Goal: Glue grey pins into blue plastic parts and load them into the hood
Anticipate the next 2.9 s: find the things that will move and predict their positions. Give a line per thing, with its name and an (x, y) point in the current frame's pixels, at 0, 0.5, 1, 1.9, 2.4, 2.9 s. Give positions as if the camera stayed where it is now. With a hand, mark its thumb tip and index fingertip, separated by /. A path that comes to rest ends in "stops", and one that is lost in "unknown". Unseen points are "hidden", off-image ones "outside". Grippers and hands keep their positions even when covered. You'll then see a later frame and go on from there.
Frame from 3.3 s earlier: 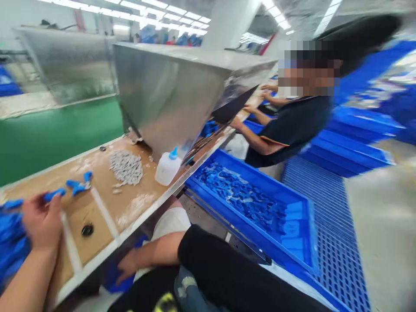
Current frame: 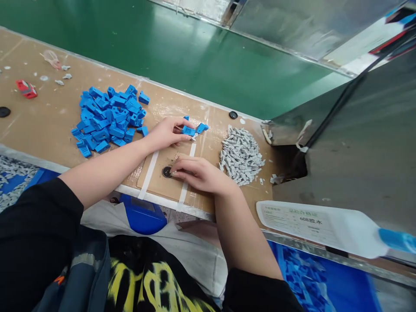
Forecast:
small grey pin: (172, 172) (204, 133) (198, 134) (199, 132) (205, 130) (205, 130)
left hand: (192, 139)/(194, 130) (194, 137)/(190, 129) (192, 139)/(189, 131) (182, 132)/(186, 122) (155, 87)/(146, 87) unknown
right hand: (175, 173)/(170, 175) (212, 131)/(208, 132) (196, 136)/(191, 136) (222, 136)/(226, 137) (227, 140)/(225, 143) (227, 154)/(223, 154)

